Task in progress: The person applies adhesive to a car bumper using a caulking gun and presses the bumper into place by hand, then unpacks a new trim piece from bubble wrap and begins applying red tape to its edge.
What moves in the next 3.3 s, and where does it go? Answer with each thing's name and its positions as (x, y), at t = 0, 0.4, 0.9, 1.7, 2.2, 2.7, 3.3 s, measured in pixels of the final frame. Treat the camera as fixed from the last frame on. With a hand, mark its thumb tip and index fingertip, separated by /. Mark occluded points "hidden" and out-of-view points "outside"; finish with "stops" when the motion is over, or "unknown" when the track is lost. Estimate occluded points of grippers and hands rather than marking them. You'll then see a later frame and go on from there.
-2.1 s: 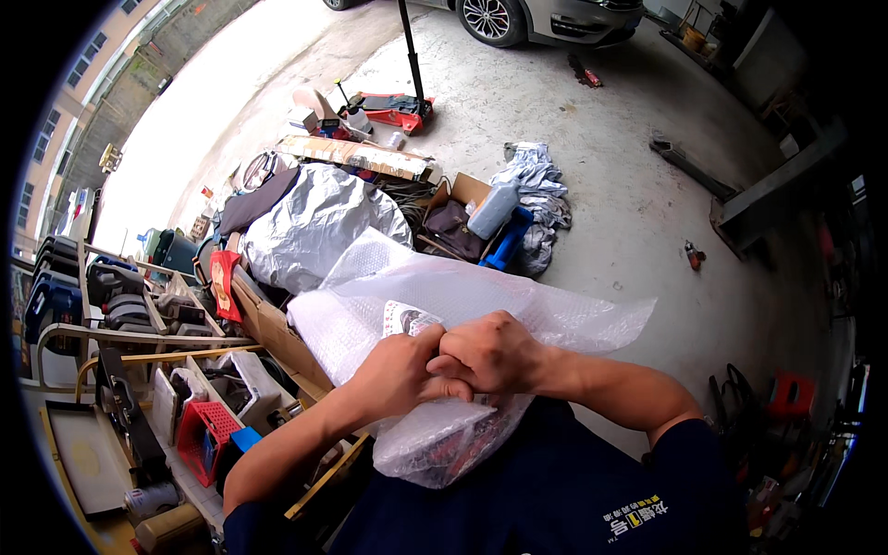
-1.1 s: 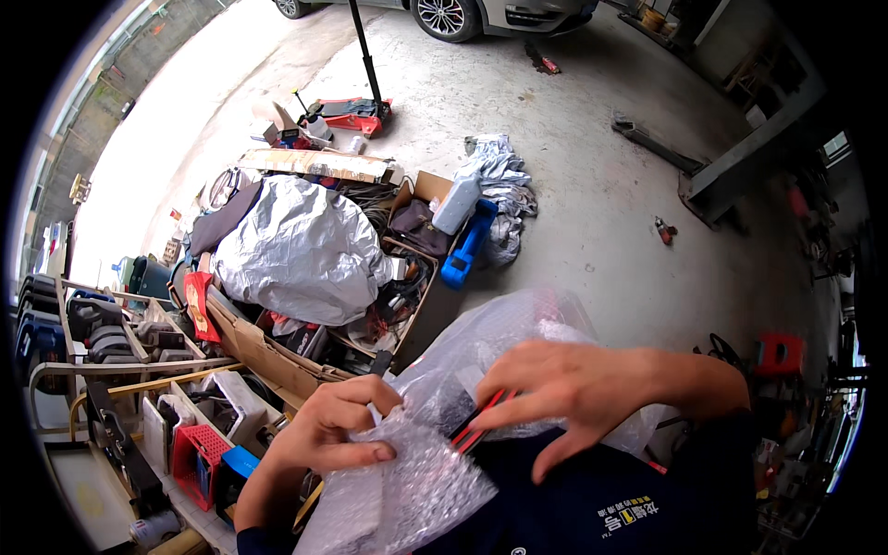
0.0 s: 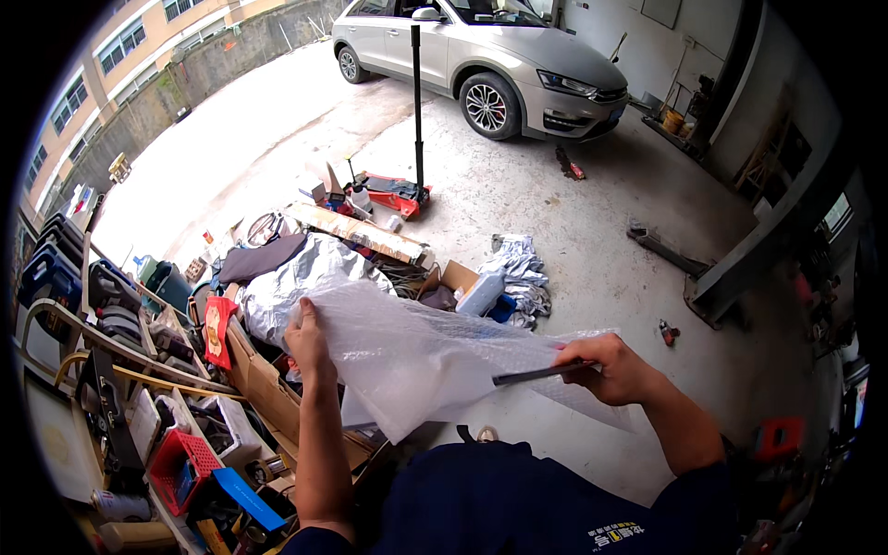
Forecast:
clear bubble wrap sleeve: (423, 358) (507, 368) (494, 213) (557, 243) (522, 308) (443, 343) (392, 290)
curved black wheel arch trim: (555, 370) (609, 252) (654, 222) (594, 328) (590, 354) (622, 386) (602, 414)
left hand: (302, 299)/(318, 304) (307, 394)/(272, 359) (468, 335)/(509, 344) (446, 316)/(472, 302) (448, 335)/(475, 333) (336, 321)/(354, 312) (320, 275)/(337, 270)
right hand: (557, 376)/(551, 365) (582, 155)/(574, 173) (669, 58)/(629, 71) (596, 337)/(589, 332) (566, 348)/(566, 346) (700, 387)/(690, 384) (686, 405)/(674, 403)

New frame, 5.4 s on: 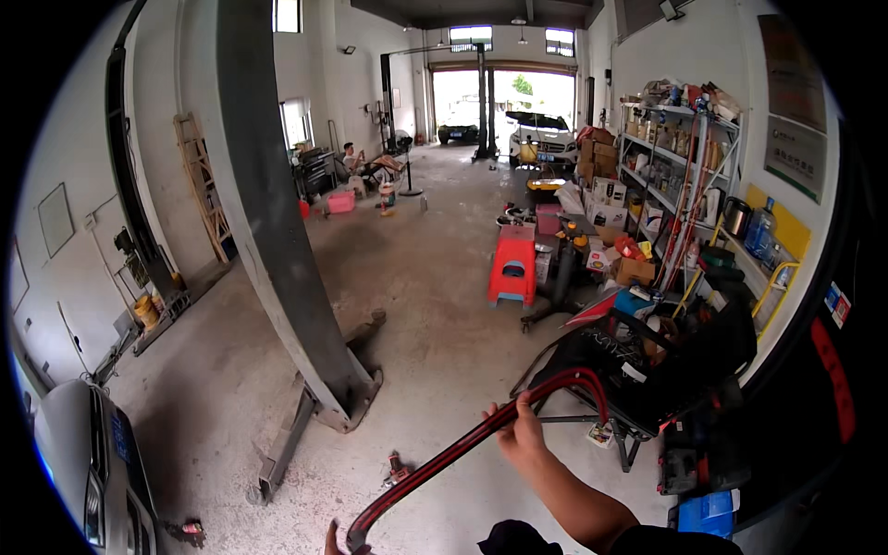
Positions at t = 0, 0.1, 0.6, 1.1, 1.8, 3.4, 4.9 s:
curved black wheel arch trim: (458, 447) (433, 421) (400, 288) (364, 247) (363, 231) (354, 207) (377, 212)
left hand: (358, 547)/(329, 527) (365, 511)/(345, 479) (411, 316)/(409, 318) (355, 239)/(352, 243) (365, 238)/(362, 237) (351, 214)/(356, 213) (359, 219)/(366, 220)
right hand: (526, 387)/(511, 392) (488, 367)/(481, 372) (399, 266)/(390, 271) (410, 327)/(409, 326) (374, 231)/(368, 238) (363, 210)/(362, 206) (371, 227)/(369, 223)

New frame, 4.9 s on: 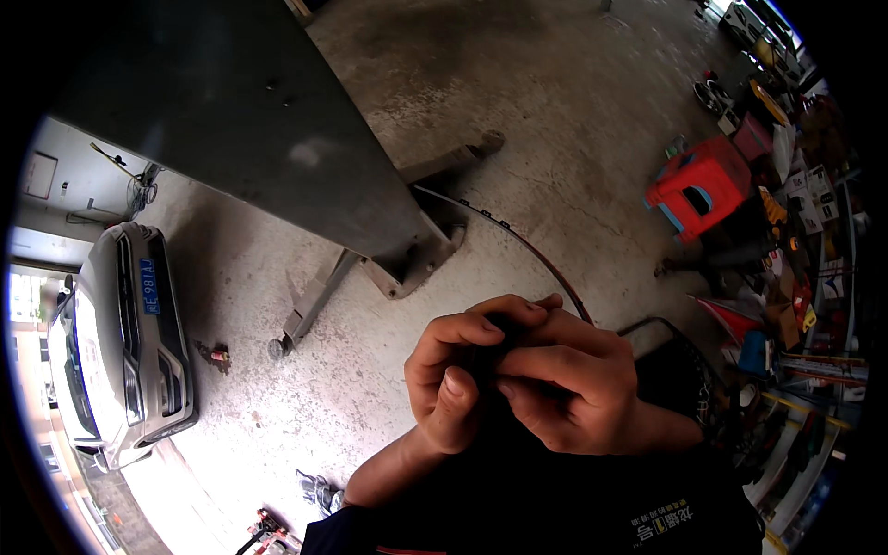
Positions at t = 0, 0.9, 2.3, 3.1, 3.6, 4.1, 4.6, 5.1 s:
curved black wheel arch trim: (572, 294) (577, 298) (571, 281) (527, 299) (522, 349) (566, 245) (619, 99) outside
red tape backing strip: hidden hidden (500, 327) (501, 342) (548, 365) (603, 313) (655, 109) outside
left hand: (452, 390)/(500, 331) (470, 389)/(509, 322) (463, 334)/(482, 272) (459, 340)/(468, 281) (372, 259)/(397, 222) (404, 14)/(424, 23) outside outside
right hand: (503, 379)/(503, 358) (517, 375)/(523, 354) (523, 347)/(519, 317) (509, 351)/(515, 347) (617, 317)/(613, 324) (660, 317)/(659, 317) (669, 128)/(644, 90) outside

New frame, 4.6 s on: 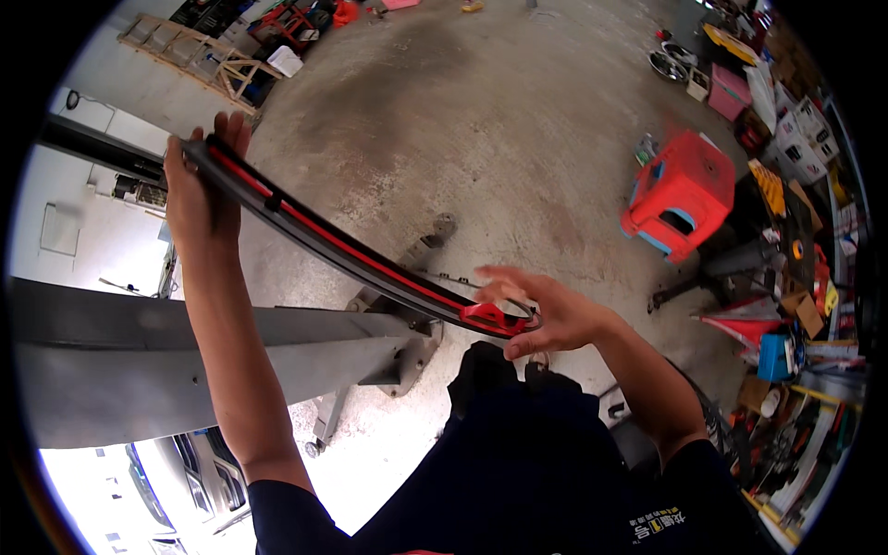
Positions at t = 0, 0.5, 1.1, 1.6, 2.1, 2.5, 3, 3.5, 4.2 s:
curved black wheel arch trim: (451, 311) (442, 63) outside outside outside outside outside outside outside
red tape backing strip: (493, 319) (427, 31) outside outside outside outside outside outside outside
left hand: (175, 138)/(206, 128) (395, 3)/(417, 14) outside outside outside outside outside outside outside
right hand: (506, 354)/(485, 276) (440, 72)/(440, 61) outside outside outside outside outside outside outside

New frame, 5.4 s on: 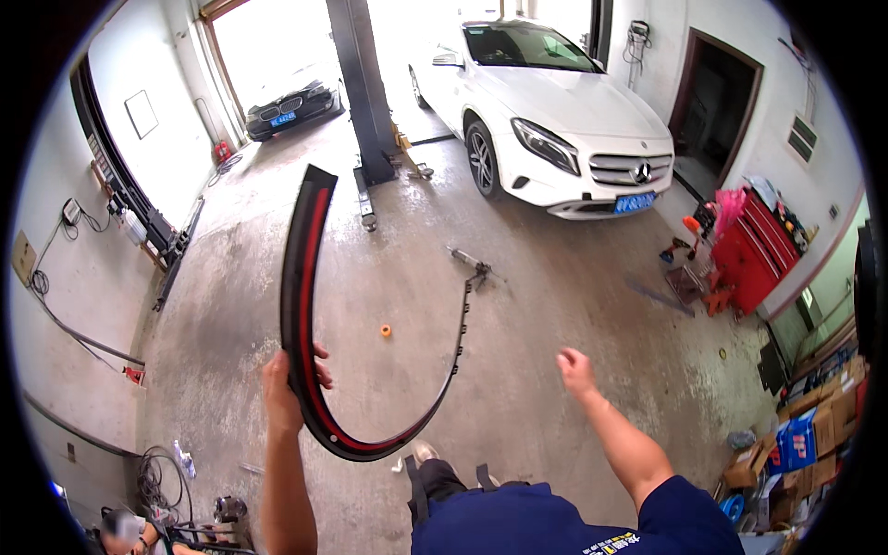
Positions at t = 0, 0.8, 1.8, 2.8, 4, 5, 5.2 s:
curved black wheel arch trim: (354, 450) (347, 157) (348, 96) (350, 93) (362, 90) stops
left hand: (274, 350)/(313, 348) (354, 135)/(371, 144) (359, 86)/(372, 91) (365, 81)/(377, 87) stops
right hand: (558, 360)/(559, 356) (389, 112)/(389, 109) (373, 84)/(377, 79) (375, 84)/(384, 75) stops

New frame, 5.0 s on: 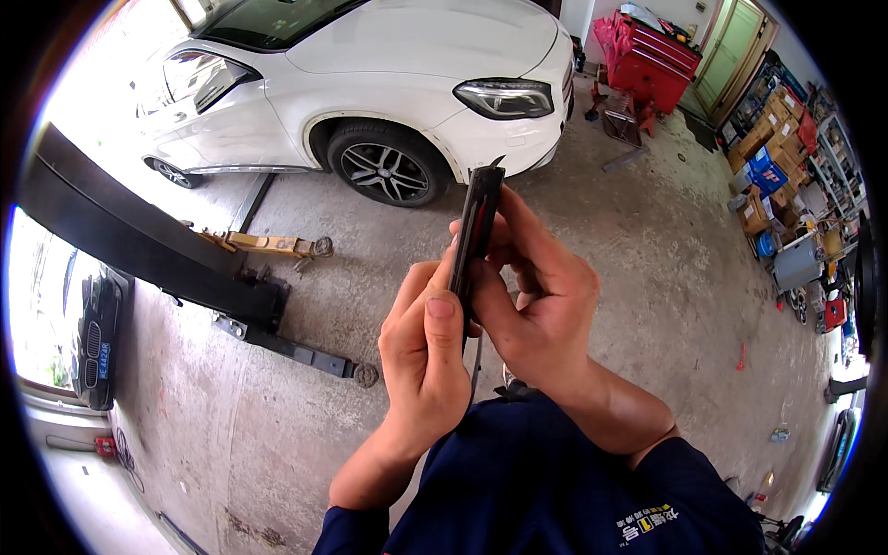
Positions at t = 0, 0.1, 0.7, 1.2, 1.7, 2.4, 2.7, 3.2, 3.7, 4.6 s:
curved black wheel arch trim: (465, 326) (466, 326) (458, 332) (458, 334) (455, 343) (445, 349) (428, 354) (425, 319) (413, 325) (426, 324)
left hand: (442, 289)/(465, 274) (443, 289)/(467, 272) (434, 293)/(464, 276) (430, 302)/(461, 297) (430, 314)/(466, 284) (417, 318)/(456, 283) (395, 317)/(437, 295) (411, 333)/(432, 285) (414, 346)/(402, 282) (425, 349)/(408, 280)
right hand: (489, 263)/(492, 187) (490, 263)/(493, 187) (487, 267)/(488, 185) (485, 270)/(488, 185) (485, 278)/(483, 193) (477, 279)/(474, 205) (450, 287)/(438, 270) (437, 299)/(428, 283) (419, 311)/(421, 292) (435, 306)/(430, 295)

